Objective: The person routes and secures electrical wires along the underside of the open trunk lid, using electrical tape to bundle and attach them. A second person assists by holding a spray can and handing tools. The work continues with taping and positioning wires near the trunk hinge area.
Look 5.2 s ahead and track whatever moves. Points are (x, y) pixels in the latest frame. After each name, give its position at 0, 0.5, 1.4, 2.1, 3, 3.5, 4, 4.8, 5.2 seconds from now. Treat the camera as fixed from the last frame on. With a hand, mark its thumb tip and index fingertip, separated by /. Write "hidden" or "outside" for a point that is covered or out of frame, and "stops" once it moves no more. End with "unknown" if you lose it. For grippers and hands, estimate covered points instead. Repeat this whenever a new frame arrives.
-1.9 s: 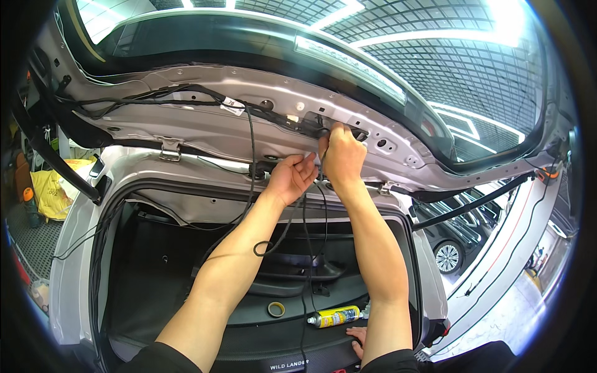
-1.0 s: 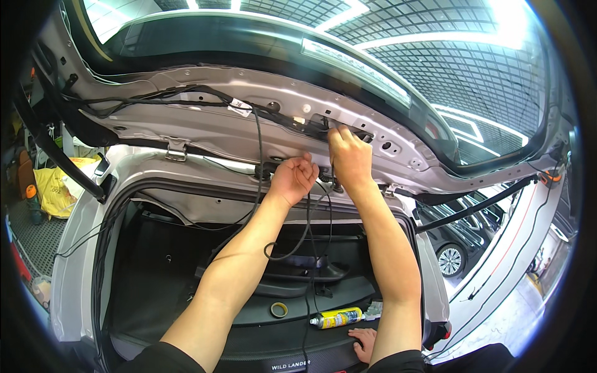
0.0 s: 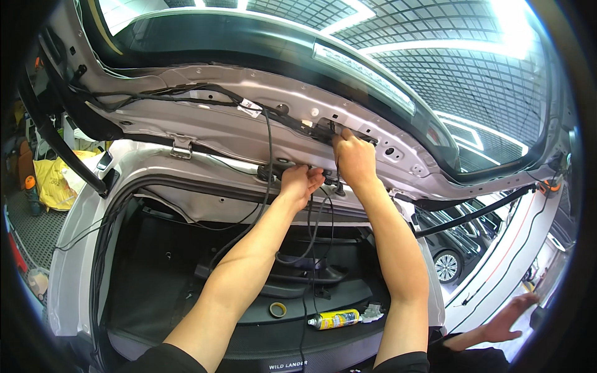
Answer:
long black wiring harness with connectors: (311, 247) (311, 247) (291, 282) (279, 260) (302, 298) (287, 284) (298, 271) (302, 284) (277, 287)
thick black cable: (294, 261) (277, 244) (232, 220) (291, 98) (300, 112) (296, 117) (221, 94) (210, 87) (210, 87)
left hand: (306, 167)/(312, 166) (300, 185)/(295, 188) (277, 293)/(257, 269) (266, 149)/(280, 124) (315, 133)/(311, 122) (306, 135)/(310, 128) (205, 111)/(212, 83) (153, 124)/(161, 87) (125, 135)/(133, 95)
right hand: (338, 147)/(337, 145) (327, 159)/(338, 151) (289, 287)/(290, 285) outside (500, 278)/(493, 275) (391, 308)/(387, 310) (367, 332)/(363, 327) (368, 334)/(364, 332) (368, 335)/(365, 333)

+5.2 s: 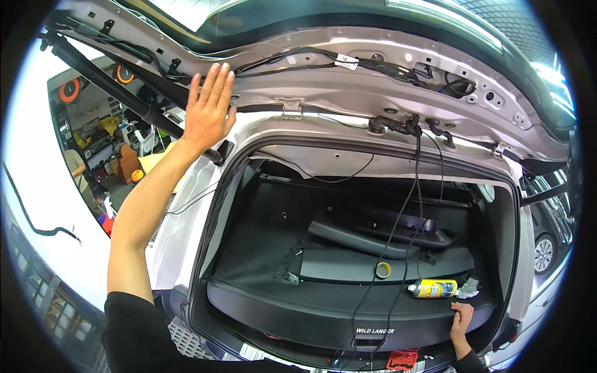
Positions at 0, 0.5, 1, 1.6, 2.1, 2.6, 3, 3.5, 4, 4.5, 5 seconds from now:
long black wiring harness with connectors: (385, 247) (380, 249) (373, 247) (379, 258) (379, 258) (379, 258) (379, 258) (389, 308) (343, 330) (312, 211) (356, 313)
thin black wire: (442, 160) (442, 160) (442, 160) (439, 173) (463, 196) (459, 161) (447, 168) (444, 162) stops
thin black wire: (336, 121) (336, 121) (359, 130) (362, 131) (357, 129) (324, 144) (312, 157) stops
left hand: (232, 107)/(230, 72) (289, 139)/(299, 123) (361, 132)/(353, 130) (367, 134)/(345, 135) (353, 135)/(341, 138) (284, 164)/(266, 169) (252, 202)/(237, 208) (295, 271)/(295, 253) (332, 331)/(338, 341) (256, 227)/(238, 197) (322, 273)/(316, 281)
right hand: (457, 312)/(455, 310) (457, 313)/(455, 309) (445, 324)/(444, 321) (415, 215)/(414, 221) (472, 259)/(471, 276) (465, 184)/(467, 198) (461, 191)/(459, 204) (383, 306)/(378, 313) outside outside (385, 335)/(383, 345)

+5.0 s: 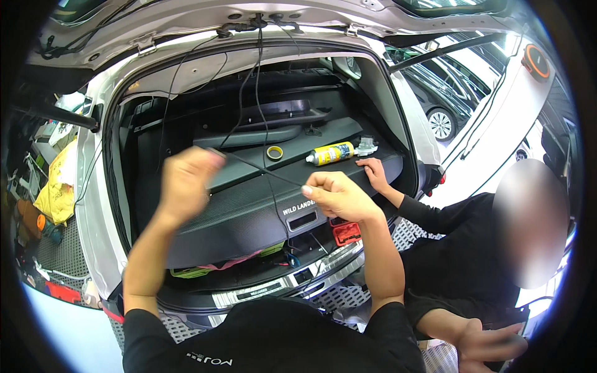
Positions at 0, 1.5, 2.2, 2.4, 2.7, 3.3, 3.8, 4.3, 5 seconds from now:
long black wiring harness with connectors: (261, 170) (167, 221) (267, 189) (225, 153) (183, 223) (270, 200) (221, 199) (303, 154) (284, 146)
left hand: (216, 156)/(215, 169) (21, 183)/(27, 193) (270, 206)/(260, 211) (104, 149)/(110, 161) (17, 220)/(21, 221) (269, 222)/(262, 194) (42, 193)/(46, 207) (179, 220)/(172, 197) (254, 145)/(255, 159)
right hand: (303, 188)/(309, 201) (333, 235)/(335, 238) (275, 191)/(276, 192) (314, 196)/(317, 200) (343, 208)/(346, 211) (273, 208)/(281, 199) (326, 202)/(328, 204) (321, 164)/(312, 177) (324, 156)/(316, 155)

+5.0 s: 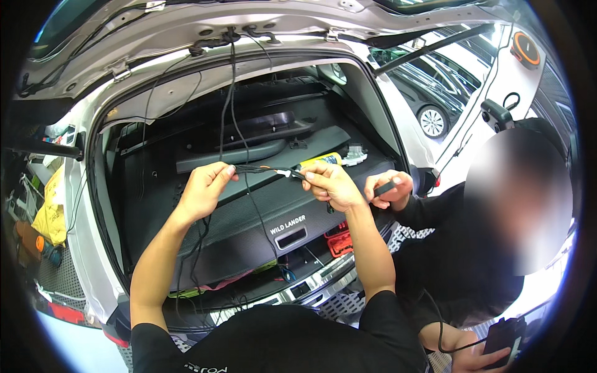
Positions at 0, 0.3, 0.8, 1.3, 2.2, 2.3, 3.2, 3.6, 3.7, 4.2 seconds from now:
long black wiring harness with connectors: (261, 169) (250, 166) (262, 166) (256, 157) (253, 159) (253, 158) (273, 156) (285, 176) (280, 173) (270, 179)
left hand: (232, 168)/(235, 182) (225, 167)/(231, 183) (237, 180)/(237, 177) (212, 158)/(217, 154) (207, 157)/(216, 160) (208, 158)/(217, 160) (273, 200)/(269, 173) (280, 184)/(281, 173) (264, 169)/(269, 162) (230, 163)/(251, 171)
right hand: (307, 174)/(299, 173) (294, 171)/(288, 169) (303, 156)/(300, 153) (300, 160)/(292, 164) (296, 176)/(289, 172) (296, 176)/(289, 172) (296, 169)/(292, 158) (296, 176)/(292, 163) (297, 177)/(290, 168) (309, 168)/(300, 171)

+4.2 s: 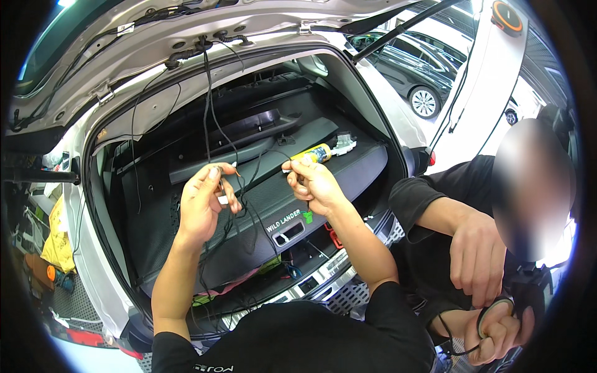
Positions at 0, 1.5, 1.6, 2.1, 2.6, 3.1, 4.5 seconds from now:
black electrical tape roll with yellow core: (495, 318) (495, 318) (495, 318) (495, 318) (495, 318) (495, 318) (321, 98)
long black wiring harness with connectors: (254, 177) (271, 174) (271, 174) (265, 125) (281, 80) (296, 89) (218, 88)
thin black wire: (238, 56) (238, 56) (238, 56) (238, 56) (238, 56) (238, 56) (218, 57)
left hand: (211, 166)/(233, 171) (256, 169)/(257, 189) (254, 168)/(258, 186) (245, 101)/(251, 118) (248, 96)/(248, 102) (246, 77)/(240, 87) (220, 67)/(222, 83)
right hand: (294, 161)/(285, 166) (289, 181)/(289, 189) (288, 185)/(287, 193) (275, 150)/(269, 155) (323, 73)/(322, 78) (351, 104)/(348, 108) (328, 111)/(332, 108)

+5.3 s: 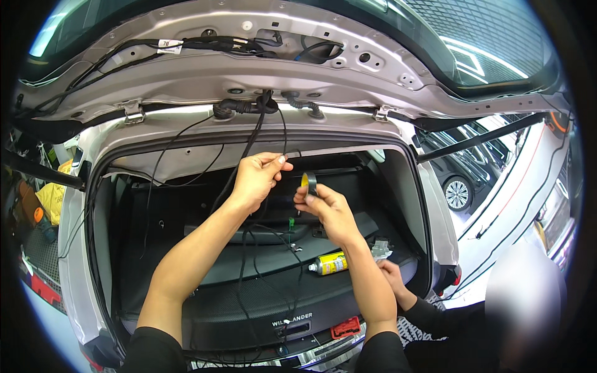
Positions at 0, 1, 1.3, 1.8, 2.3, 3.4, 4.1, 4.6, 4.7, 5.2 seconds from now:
black electrical tape roll with yellow core: (309, 184) hidden hidden (292, 162) (283, 171) (329, 170) (325, 172) (330, 176) stops
left hand: (284, 158)/(286, 160) (277, 158)/(275, 161) (277, 151)/(275, 160) (277, 153)/(281, 158) (283, 151)/(282, 162) (281, 156)/(281, 162) (279, 153)/(278, 166) (279, 156)/(271, 162) (280, 157)/(272, 163) (281, 155)/(276, 164)
right hand: (305, 197)/(298, 193) (283, 157)/(285, 165) (282, 154)/(283, 161) (286, 155)/(291, 151) (285, 155)/(282, 139) (291, 152)/(299, 158) (290, 154)/(289, 150) (286, 153)/(294, 150) (288, 153)/(296, 149) (286, 169)/(289, 170)

